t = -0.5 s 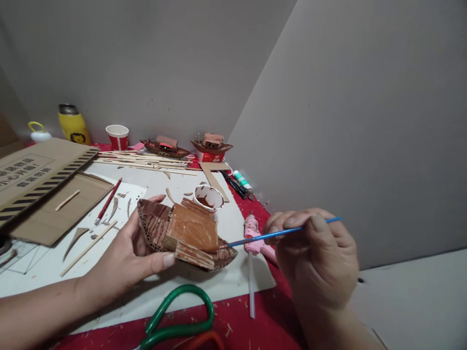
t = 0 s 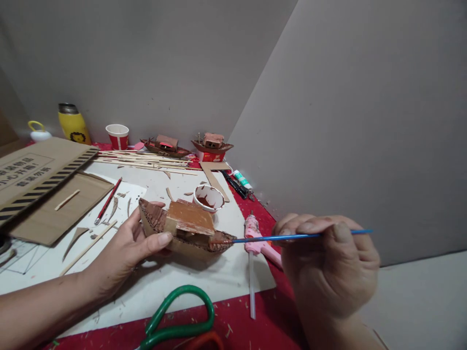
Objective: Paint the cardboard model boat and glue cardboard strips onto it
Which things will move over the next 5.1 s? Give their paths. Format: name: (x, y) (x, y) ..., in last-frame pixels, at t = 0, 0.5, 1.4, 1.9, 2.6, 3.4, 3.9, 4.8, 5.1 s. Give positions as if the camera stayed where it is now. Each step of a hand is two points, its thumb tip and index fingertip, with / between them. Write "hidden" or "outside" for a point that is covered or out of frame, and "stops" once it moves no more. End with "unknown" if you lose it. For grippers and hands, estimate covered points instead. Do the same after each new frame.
blue paintbrush: (293, 237) (281, 235) (287, 233) (268, 199) (227, 206) (244, 203) (281, 211) (268, 236) (279, 233)
left hand: (172, 230)/(169, 206) (171, 222)/(171, 208) (166, 218)/(166, 208) (168, 218)/(167, 206) (168, 224)/(170, 208) (167, 223)/(169, 208) (164, 218)/(166, 206) stops
right hand: (331, 223)/(313, 232) (318, 231)/(300, 233) (310, 235)/(299, 232) (290, 195)/(275, 197) (228, 206)/(222, 203) (256, 197)/(249, 198) (321, 202)/(303, 209) (291, 233)/(279, 233) (305, 232)/(292, 233)

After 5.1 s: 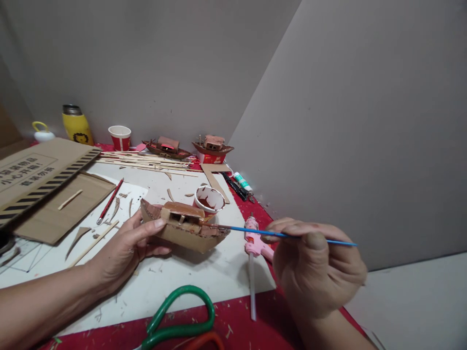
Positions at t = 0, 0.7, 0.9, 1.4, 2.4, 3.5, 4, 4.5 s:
blue paintbrush: (279, 234) (277, 236) (278, 232) (277, 235) (257, 240) (270, 247) (238, 251) (238, 252)
left hand: (168, 220)/(168, 205) (168, 220)/(168, 205) (167, 220)/(167, 205) (167, 220)/(169, 205) (171, 222)/(170, 207) (172, 222)/(165, 205) (174, 226)/(166, 210) (175, 228)/(164, 209)
right hand: (305, 233)/(292, 234) (302, 237)/(288, 235) (307, 231)/(296, 231) (303, 233)/(293, 233) (279, 241)/(271, 238) (288, 248)/(279, 245) (253, 262)/(239, 251) (249, 262)/(235, 254)

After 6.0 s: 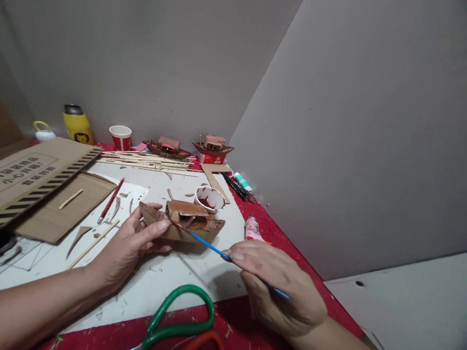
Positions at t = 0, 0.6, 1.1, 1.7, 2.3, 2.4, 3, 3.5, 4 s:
blue paintbrush: (230, 260) (235, 259) (288, 241) (230, 204) (248, 201) (245, 202) (278, 236) (238, 248) (241, 253)
right hand: (244, 265)/(229, 260) (248, 266)/(233, 265) (327, 245)/(314, 240) (233, 202)/(228, 203) (259, 197)/(253, 199) (259, 197)/(253, 201) (316, 240)/(307, 239) (250, 260)/(237, 251) (257, 265)/(242, 255)

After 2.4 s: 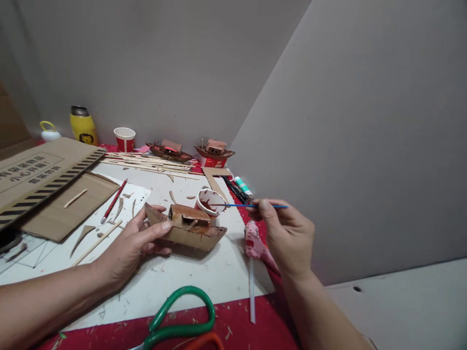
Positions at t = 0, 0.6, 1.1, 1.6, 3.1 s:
blue paintbrush: (247, 205) (280, 239) (240, 249) (243, 254) (249, 259)
right hand: (261, 201)/(255, 204) (315, 243)/(307, 241) (252, 261)/(240, 252) (259, 266)/(245, 255) (258, 274)/(249, 262)

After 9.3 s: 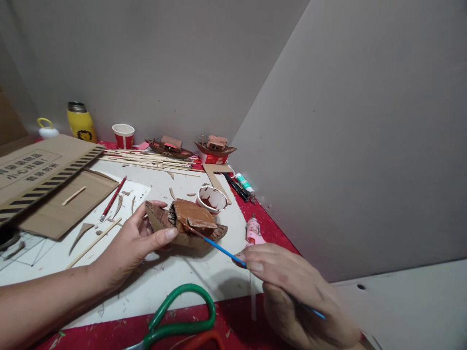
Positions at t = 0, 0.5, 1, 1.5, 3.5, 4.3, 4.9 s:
blue paintbrush: (250, 267) (249, 267) (251, 266) (250, 275) (267, 246) (278, 235) (275, 233)
right hand: (264, 283)/(247, 275) (266, 282)/(251, 274) (267, 280)/(251, 271) (268, 294)/(251, 286) (288, 244)/(272, 243) (306, 223)/(293, 230) (304, 225)/(288, 231)

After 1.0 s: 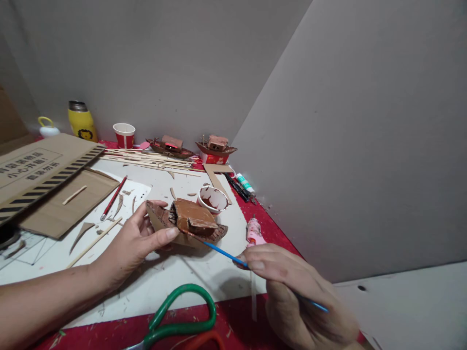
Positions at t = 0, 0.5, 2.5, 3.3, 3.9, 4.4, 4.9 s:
blue paintbrush: (252, 266) (251, 276) (268, 246) (279, 235) (276, 234) hidden hidden
left hand: (179, 226)/(167, 210) (178, 223)/(167, 207) (177, 223)/(168, 209) (173, 220)/(169, 209) stops
right hand: (268, 281)/(252, 272) (269, 295)/(252, 287) (289, 245)/(273, 244) (307, 224)/(294, 231) (305, 226)/(289, 232) unknown

